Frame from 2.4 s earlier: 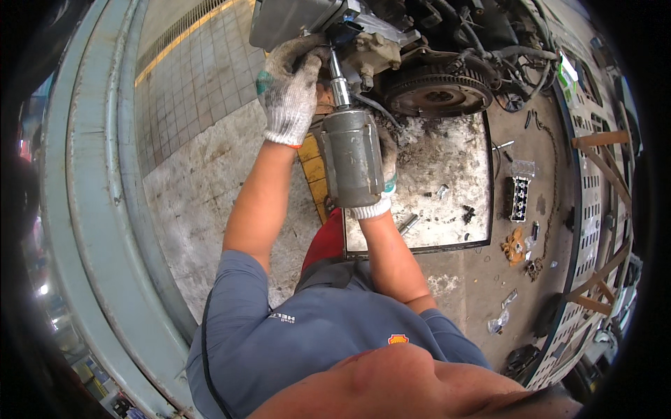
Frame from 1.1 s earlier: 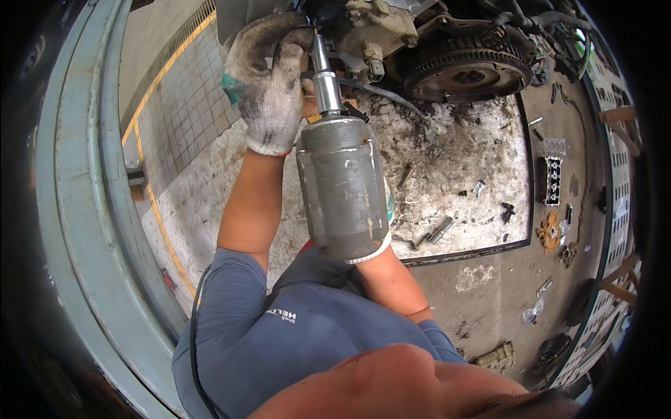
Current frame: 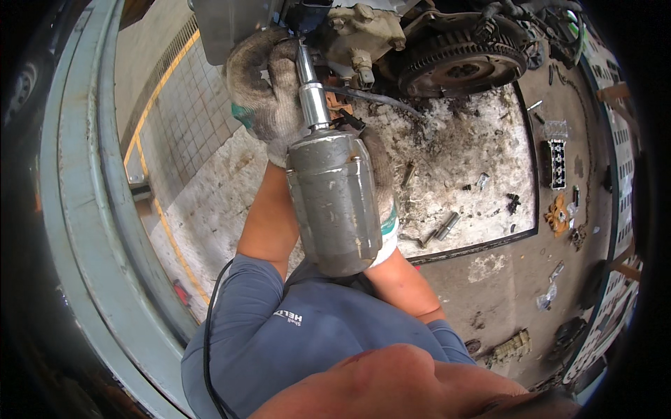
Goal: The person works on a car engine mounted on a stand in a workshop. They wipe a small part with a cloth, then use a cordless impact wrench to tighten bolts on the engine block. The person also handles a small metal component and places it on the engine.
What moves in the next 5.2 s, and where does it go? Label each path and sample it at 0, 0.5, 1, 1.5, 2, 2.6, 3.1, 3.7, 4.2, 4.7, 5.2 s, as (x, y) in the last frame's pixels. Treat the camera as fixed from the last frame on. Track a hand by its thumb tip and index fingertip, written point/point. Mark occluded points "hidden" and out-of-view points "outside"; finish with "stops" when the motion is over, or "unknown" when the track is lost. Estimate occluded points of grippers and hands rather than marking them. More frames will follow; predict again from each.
cordless impact wrench: (332, 199) (327, 202) (325, 200) (367, 192) (397, 190) (420, 195) (415, 200) (438, 211) (430, 213) (430, 202) (413, 207)
small metal bolt: hidden hidden hidden hidden (296, 39) (296, 39) (296, 39) (299, 57) (302, 60) (307, 41) (304, 39)
left hand: (298, 47)/(289, 35) (303, 51)/(294, 38) (302, 53)/(294, 41) (297, 51)/(287, 39) (318, 110)/(315, 87) (338, 85)/(372, 79) (343, 88)/(369, 71) (333, 67)/(342, 46) (341, 79)/(341, 48) (355, 67)/(344, 32) (373, 83)/(357, 39)
right hand: (331, 182)/(336, 147) (324, 184)/(330, 145) (324, 185)/(335, 141) (336, 185)/(350, 142) (364, 173)/(382, 133) (391, 189)/(414, 152) (383, 189)/(404, 151) (382, 187)/(405, 149) (382, 193)/(404, 153) (377, 178)/(402, 133) (384, 170)/(408, 124)

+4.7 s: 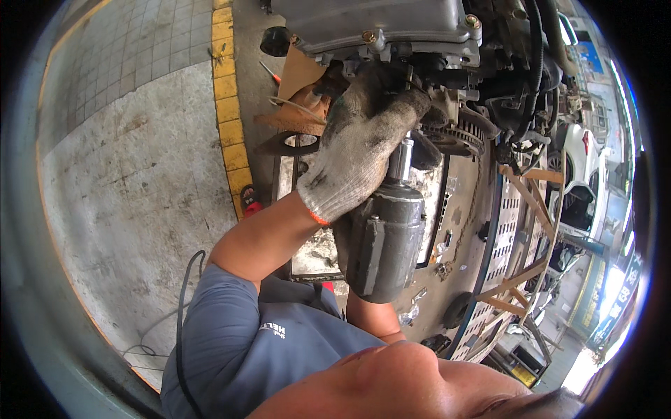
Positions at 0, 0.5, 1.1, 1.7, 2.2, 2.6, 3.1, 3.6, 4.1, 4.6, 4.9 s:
cordless impact wrench: (386, 239) (391, 246) (381, 247) (379, 249) (386, 248) (384, 248) (390, 249) (398, 250) (385, 244) (364, 241) (372, 237)
left hand: (405, 115)/(418, 82) (400, 131)/(427, 97) (415, 138)/(422, 106) (416, 126)/(421, 113) (419, 131)/(426, 106) (417, 130)/(430, 106) (423, 132)/(439, 101) (419, 137)/(440, 102) (407, 161)/(427, 128) (402, 159)/(411, 131) (400, 151)/(405, 129)
right hand: (336, 204)/(377, 172) (348, 199)/(386, 168) (348, 190)/(385, 161) (349, 195)/(384, 166) (353, 201)/(386, 173) (357, 197)/(387, 169) (364, 202)/(391, 174) (348, 215)/(373, 190) (341, 203)/(363, 179) stops

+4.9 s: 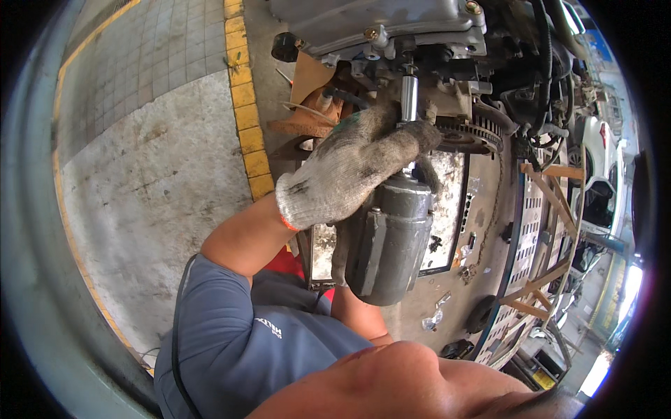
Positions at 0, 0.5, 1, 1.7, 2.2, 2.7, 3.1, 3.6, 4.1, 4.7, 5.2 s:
cordless impact wrench: (388, 239) (373, 222) (304, 191) (344, 208) (364, 204) (364, 281) (371, 252) (357, 248) (359, 248) (370, 256) (370, 256)
small metal bolt: (411, 67) (411, 67) hidden hidden hidden hidden hidden (327, 184) (349, 179) (399, 211) (407, 211)
left hand: (411, 148)/(416, 126) (331, 211)/(339, 187) (309, 198)/(314, 181) (243, 210)/(247, 164) (400, 58)/(408, 53) (298, 188)/(301, 162) (308, 217)/(297, 198) (334, 200)/(320, 175) (354, 197)/(337, 171) (379, 223)/(386, 197) (399, 222)/(403, 199)
right hand: (362, 206)/(377, 178) (356, 206)/(364, 179) (351, 222)/(343, 190) (374, 166)/(348, 139) (372, 173)/(340, 164) (357, 264)/(345, 249) (388, 243)/(378, 219) (378, 243)/(366, 219) (379, 246)/(368, 219) (391, 229)/(395, 215) (409, 211)/(409, 201)

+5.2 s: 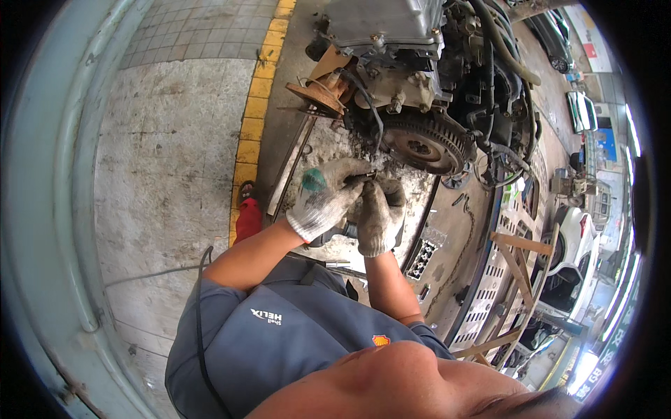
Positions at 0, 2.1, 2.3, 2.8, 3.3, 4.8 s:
left hand: (360, 187)/(368, 168) (360, 63)/(354, 51) (362, 65)/(361, 55) (363, 59)/(356, 48) (360, 61)/(354, 46) (369, 58)/(371, 45)
right hand: (370, 186)/(373, 179) (404, 219)/(407, 218) stops

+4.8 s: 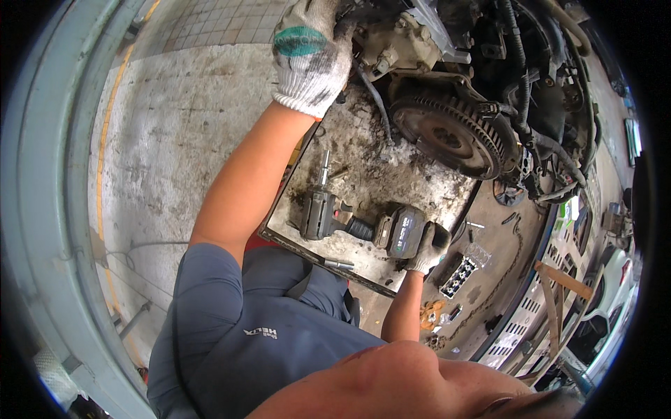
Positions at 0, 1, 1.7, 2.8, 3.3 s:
left hand: (349, 15)/outside (342, 36)/(320, 27) (303, 10)/(299, 1) outside outside
right hand: (431, 226)/(436, 225) (427, 223)/(430, 222) (432, 229)/(434, 230) (425, 278)/(423, 280) (426, 276)/(427, 277)

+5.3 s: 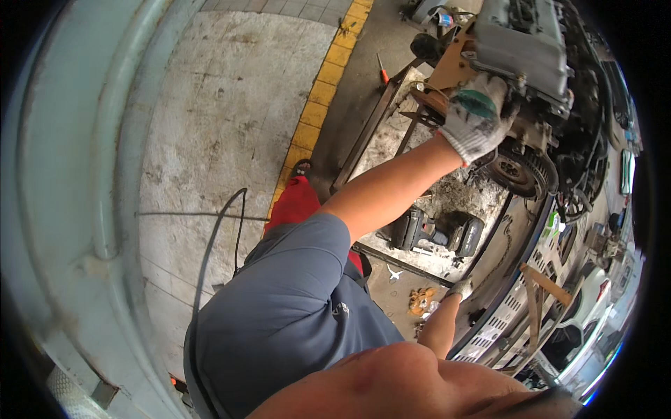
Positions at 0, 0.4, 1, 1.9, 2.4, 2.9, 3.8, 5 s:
small metal bolt: hidden hidden hidden hidden hidden (474, 228) hidden (542, 158)
left hand: (522, 118)/(502, 95) (524, 112)/(494, 84) outside (401, 46)/(387, 23) (521, 128)/(503, 110) (513, 135)/(500, 116) (522, 165)/(525, 151) (521, 169)/(533, 154)
right hand: (459, 292)/(464, 288) (463, 285)/(465, 283) (467, 281)/(466, 281) (466, 281)/(465, 278) (483, 286)/(483, 287) (476, 235)/(483, 225) (526, 169)/(536, 164) (537, 163)/(538, 160)

